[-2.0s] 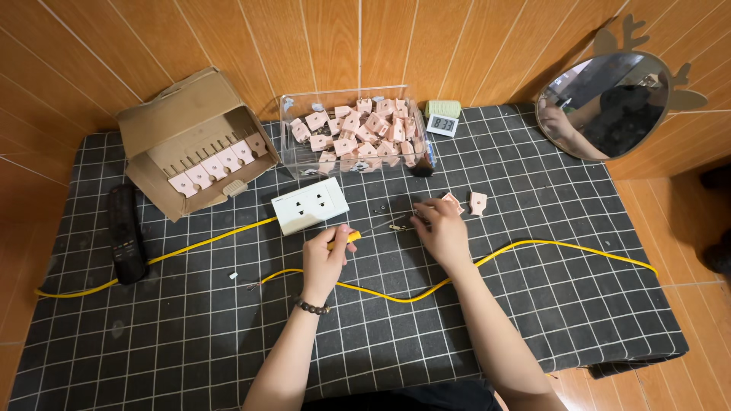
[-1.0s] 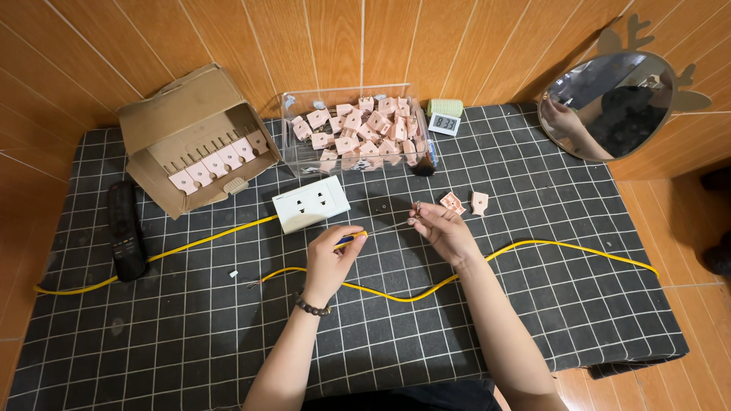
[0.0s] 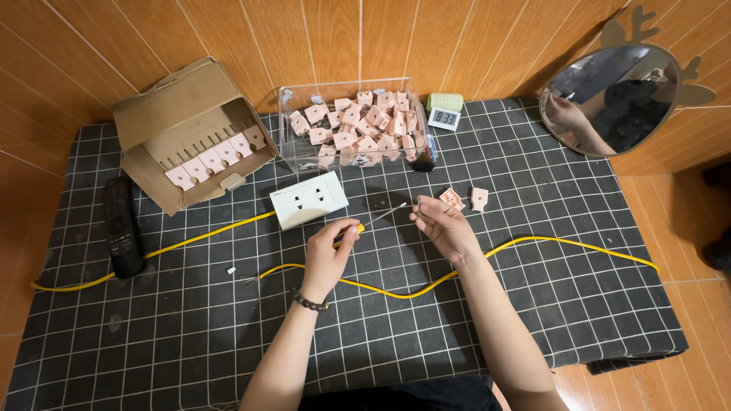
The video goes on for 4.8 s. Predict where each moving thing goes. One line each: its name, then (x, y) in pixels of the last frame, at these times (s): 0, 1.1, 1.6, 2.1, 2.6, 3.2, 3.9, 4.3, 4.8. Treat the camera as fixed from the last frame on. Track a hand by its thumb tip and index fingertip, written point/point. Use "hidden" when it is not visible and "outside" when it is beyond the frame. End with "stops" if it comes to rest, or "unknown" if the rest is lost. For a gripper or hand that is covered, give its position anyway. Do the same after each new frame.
yellow power cable: (440, 281) (440, 281) (440, 281) (440, 281) (443, 280) (442, 283) (444, 285) (443, 306) (448, 304)
left hand: (356, 228)/(358, 223) (364, 236)/(370, 231) (368, 239)/(370, 226) (365, 241)/(363, 228) (307, 272)/(307, 276) (283, 268)/(291, 283) (267, 269)/(270, 299) (258, 276)/(258, 291) (304, 232)/(319, 225)
right hand: (423, 208)/(418, 198) (413, 211)/(418, 204) (413, 211)/(417, 204) (427, 202)/(433, 194) (427, 204)/(429, 196) (424, 205)/(428, 196) (426, 205)/(428, 197) (427, 205)/(428, 197) (423, 208)/(419, 196)

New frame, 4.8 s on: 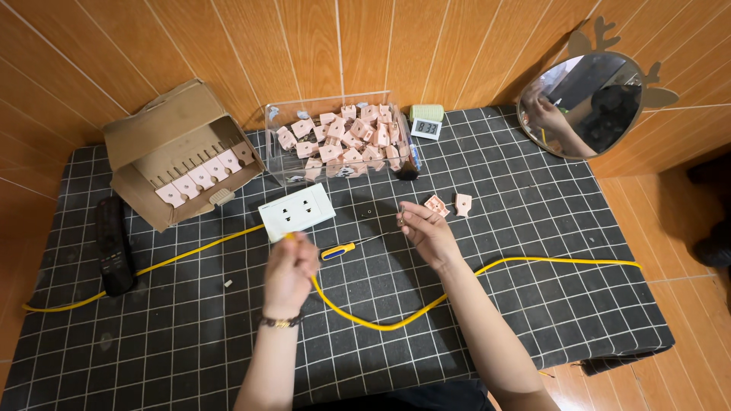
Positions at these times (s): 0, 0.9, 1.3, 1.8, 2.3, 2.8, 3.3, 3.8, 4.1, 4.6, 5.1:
yellow-handled screwdriver: (348, 247) (348, 247) (348, 247) (348, 247) (348, 247) (347, 247) (324, 229) (331, 248) stops
yellow power cable: (429, 307) (429, 320) (428, 322) (428, 322) (428, 322) (441, 346) (443, 349) stops
metal plug prong: (401, 215) (389, 232) (389, 232) (387, 237) (386, 238) (390, 231) (390, 230) (388, 232) stops
left hand: (287, 242)/(302, 235) (377, 258)/(380, 251) (376, 258)/(379, 251) (375, 259)/(378, 250) (378, 263)/(382, 254) (350, 256)/(349, 240) (319, 230)/(325, 221) (327, 243)/(332, 244) (325, 242)/(329, 247) (326, 243)/(329, 249) (321, 236)/(322, 259)
right hand: (405, 215)/(401, 203) (396, 225)/(392, 220) (391, 233)/(386, 226) (388, 239)/(385, 231) (389, 234)/(385, 229) (394, 227)/(389, 225) (394, 226)/(391, 224) (389, 231)/(388, 227) (387, 232)/(387, 228) stops

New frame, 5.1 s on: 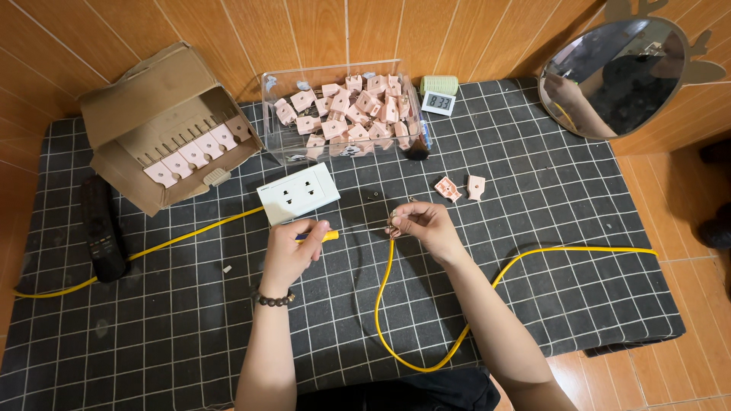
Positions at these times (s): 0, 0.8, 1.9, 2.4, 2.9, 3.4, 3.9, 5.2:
yellow-handled screwdriver: (333, 234) (334, 234) (344, 238) (352, 233) (381, 248) (365, 241) stops
metal plug prong: (393, 219) (395, 217) (399, 212) (398, 210) (401, 210) (388, 207) (390, 206) (384, 207)
left hand: (325, 222)/(326, 247) (324, 226)/(330, 226) (349, 240)/(356, 231) (364, 238)/(363, 229) (399, 250)/(404, 249) (388, 241)/(389, 239) stops
right hand: (391, 221)/(391, 216) (391, 221)/(392, 214) (396, 215)/(397, 212) (403, 206)/(399, 206) (403, 207)/(396, 204) (405, 202)/(392, 204) (398, 210)/(399, 217) (411, 203)/(411, 199)

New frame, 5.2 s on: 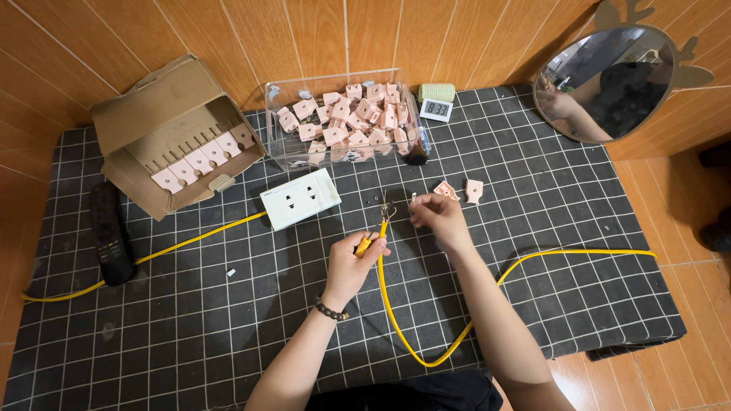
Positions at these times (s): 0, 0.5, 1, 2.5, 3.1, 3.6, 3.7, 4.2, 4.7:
yellow-handled screwdriver: (365, 242) (370, 242) (368, 242) (362, 232) (344, 234) (344, 235) (345, 235) (347, 232) (349, 230)
metal plug prong: (413, 199) (401, 210) (400, 213) (404, 216) (403, 212) (401, 212) (402, 211) stops
left hand: (385, 244)/(386, 241) (392, 245)/(393, 248) (389, 244)/(393, 246) (372, 234)/(360, 223) (341, 231)/(348, 231) (341, 232)/(346, 231) (342, 233)/(348, 232) (344, 231)/(348, 227) (352, 235)/(357, 231)

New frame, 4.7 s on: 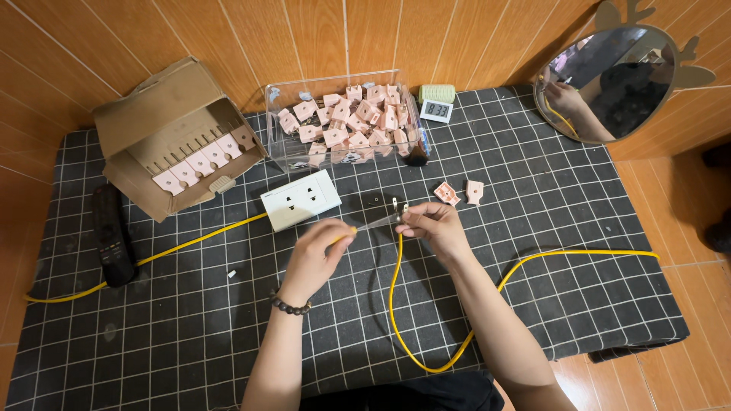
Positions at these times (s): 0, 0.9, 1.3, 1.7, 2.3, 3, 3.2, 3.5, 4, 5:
yellow-handled screwdriver: (348, 233) (390, 285) (384, 271) (356, 233) (352, 237) (351, 238) (352, 236) (352, 239) (346, 228) (366, 252)
metal plug prong: (395, 204) (398, 203) (424, 185) (416, 189) (399, 199) (394, 203) (396, 203) (395, 205) (406, 197) (380, 208)
metal plug prong: (405, 209) (410, 207) (435, 194) (428, 198) (411, 210) (406, 212) (407, 211) (406, 211) (417, 202) (394, 215)
left hand: (352, 237)/(357, 234) (387, 261)/(389, 251) (392, 303)/(393, 275) (351, 243)/(357, 229) (349, 238)/(353, 234) (347, 236)/(352, 234) (353, 238)/(357, 230) (351, 235)/(356, 231) (349, 231)/(347, 224) (392, 249)/(395, 247)
right hand: (403, 216)/(404, 211) (409, 213)/(408, 209) (440, 192)/(436, 189) (433, 198)/(429, 196) (416, 209)/(412, 206) (407, 216)/(406, 214) (405, 216)/(405, 213) (403, 216)/(404, 213) (419, 201)/(417, 199) (459, 191)/(474, 180)

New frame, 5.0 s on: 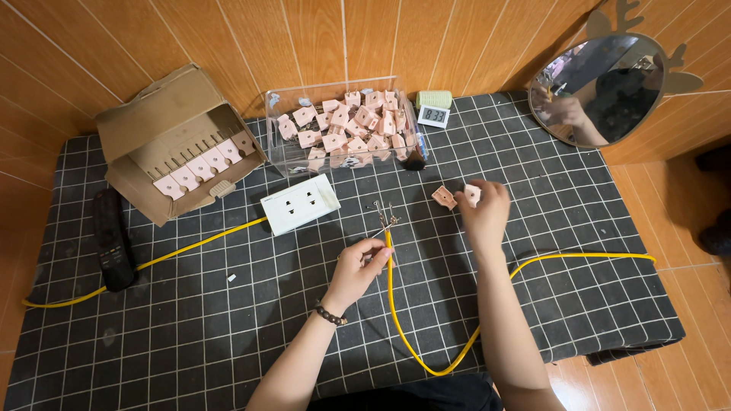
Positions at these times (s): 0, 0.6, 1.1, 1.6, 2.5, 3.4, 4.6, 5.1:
yellow-handled screwdriver: (365, 253) (365, 254) (365, 254) (366, 256) (371, 253) (351, 253) hidden hidden
metal plug prong: (379, 210) (374, 209) (384, 219) (387, 218) (386, 218) (373, 229) hidden hidden
pink plug shell half: (472, 195) (429, 198) (397, 226) (394, 229) (393, 229) (381, 240) (385, 237) (386, 235)
left hand: (392, 250)/(394, 248) (386, 249)/(390, 249) (388, 252)/(389, 256) (390, 254)/(391, 257) (392, 256)/(394, 258) (372, 237)/(373, 226) (373, 238)/(376, 224) (389, 244)/(390, 242)
right hand: (457, 194)/(471, 182) (434, 198)/(425, 199) (397, 232)/(384, 216) (395, 237)/(381, 220) (392, 216)/(381, 215) (375, 233)/(368, 229) (375, 237)/(371, 231) (380, 230)/(374, 225)

